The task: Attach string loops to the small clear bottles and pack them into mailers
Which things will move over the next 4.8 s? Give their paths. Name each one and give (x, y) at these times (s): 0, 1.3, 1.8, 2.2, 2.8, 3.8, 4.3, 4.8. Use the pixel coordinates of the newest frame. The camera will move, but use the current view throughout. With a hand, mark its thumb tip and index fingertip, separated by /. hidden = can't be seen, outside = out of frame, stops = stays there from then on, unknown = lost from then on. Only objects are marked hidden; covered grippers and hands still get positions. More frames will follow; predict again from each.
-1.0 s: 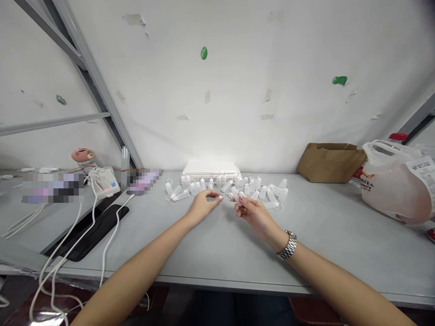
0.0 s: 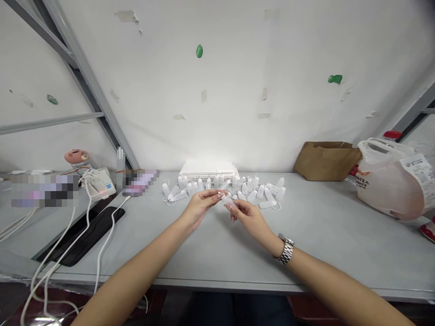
small clear bottle: (228, 201) (226, 202) (226, 202) (228, 202) (228, 203) (237, 190) (236, 194) (234, 197)
left hand: (223, 195)/(224, 193) (222, 195)/(225, 195) (223, 196)/(225, 195) (221, 195)/(222, 194) (222, 195)/(222, 194) (222, 196)/(224, 195) (215, 188)/(220, 189) (216, 188)/(220, 192)
right hand: (229, 205)/(227, 210) (230, 205)/(229, 212) (230, 204)/(229, 212) (230, 205)/(229, 208) (227, 207)/(228, 207) (241, 193)/(239, 193) (240, 198)/(238, 193) (238, 201)/(236, 196)

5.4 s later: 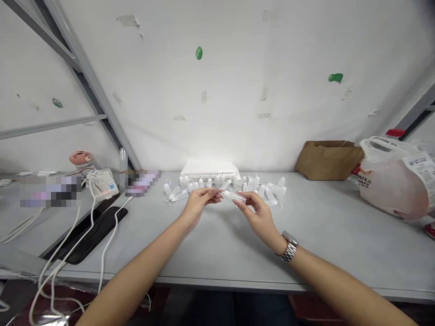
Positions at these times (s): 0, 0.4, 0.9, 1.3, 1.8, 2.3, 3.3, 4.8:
left hand: (217, 188)/(221, 191) (217, 189)/(221, 191) (217, 188)/(221, 192) (217, 189)/(221, 192) (217, 188)/(222, 192) (217, 188)/(221, 192) (216, 188)/(221, 191) (221, 197)/(223, 201)

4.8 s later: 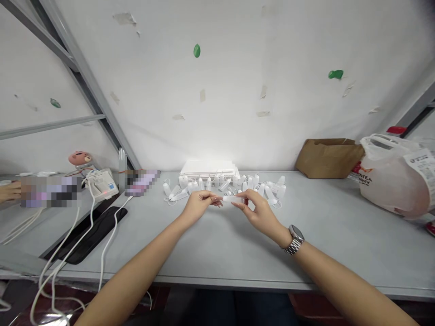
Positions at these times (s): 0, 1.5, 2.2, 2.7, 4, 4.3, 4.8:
small clear bottle: (232, 199) (230, 195) (226, 185) (240, 194) (236, 201) stops
left hand: (220, 197)/(222, 200) (190, 170)/(195, 172) (194, 174)/(197, 173) (210, 184)/(212, 183) (221, 197)/(223, 194) (221, 197)/(223, 196) (226, 207)/(230, 203)
right hand: (235, 202)/(235, 198) (230, 199)/(230, 196) (227, 185)/(230, 184) (241, 196)/(244, 195) (266, 166)/(260, 160) (261, 172)/(257, 172) (251, 176)/(254, 177)

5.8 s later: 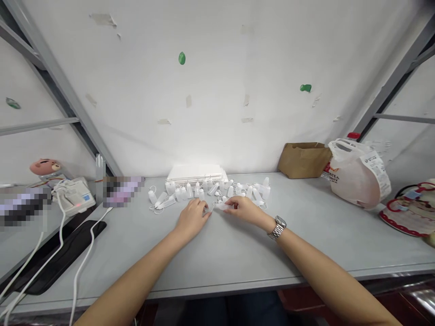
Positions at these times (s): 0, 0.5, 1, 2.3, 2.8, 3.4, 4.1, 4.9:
left hand: (209, 212)/(208, 211) (205, 210)/(204, 209) (206, 209)/(207, 210) (213, 209)/(213, 207) (210, 207)/(210, 208) (209, 199)/(209, 197) (216, 204)/(216, 197) (214, 200)/(218, 199)
right hand: (226, 210)/(226, 208) (230, 208)/(228, 205) (226, 211)/(224, 207) (226, 210)/(224, 207) (223, 210)/(222, 209) (222, 204)/(219, 200) (220, 207)/(216, 204) (219, 211)/(219, 210)

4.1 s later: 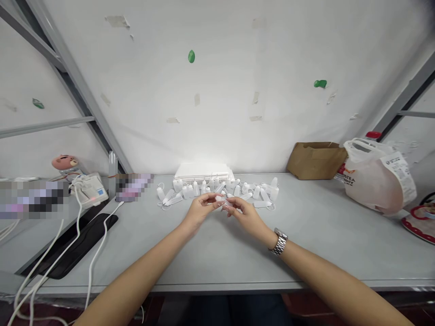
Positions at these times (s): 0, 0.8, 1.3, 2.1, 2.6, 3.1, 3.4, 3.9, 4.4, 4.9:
white string loop: hidden hidden hidden (219, 220) (215, 216) (206, 214) (217, 221) (217, 213) hidden hidden
left hand: (222, 202)/(223, 196) (220, 198)/(225, 197) (220, 197)/(226, 196) (221, 199)/(225, 199) (217, 195)/(219, 194) (215, 192)/(224, 195) (218, 197)/(220, 196) (219, 197)/(223, 197) (218, 197)/(220, 197) (222, 199)/(225, 194)
right hand: (226, 205)/(223, 203) (226, 210)/(225, 209) (229, 200)/(228, 212) (226, 207)/(230, 222) (224, 206)/(221, 202) (222, 210)/(223, 206) (224, 209)/(224, 208) (229, 202)/(225, 212) (226, 205)/(224, 212) (231, 197)/(224, 214)

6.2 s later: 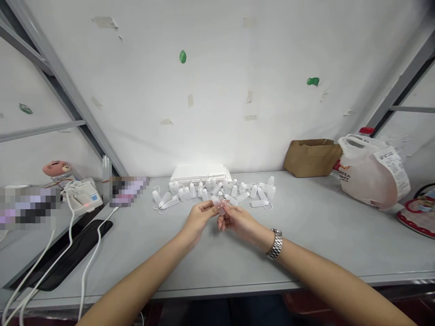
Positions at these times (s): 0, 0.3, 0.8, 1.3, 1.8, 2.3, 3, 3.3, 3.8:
small clear bottle: (220, 207) (204, 194) (209, 197) (211, 199) (219, 204) stops
small white bottle cap: hidden hidden hidden (231, 194) (232, 192) (233, 195) (234, 195) (235, 197) (241, 196)
left hand: (222, 205)/(226, 202) (209, 195)/(202, 188) (215, 198)/(212, 189) (218, 201)/(216, 191) (225, 208)/(225, 201) (223, 208)/(220, 195) (223, 208)/(219, 197) (227, 214)/(223, 198) (228, 212)/(225, 198)
right hand: (223, 202)/(219, 218) (238, 188)/(238, 189) (226, 203)/(225, 201) (232, 195)/(232, 193) (232, 193)/(230, 192) (233, 197)/(231, 194) (234, 200)/(231, 195) (235, 201)/(231, 195) (241, 201)/(238, 192)

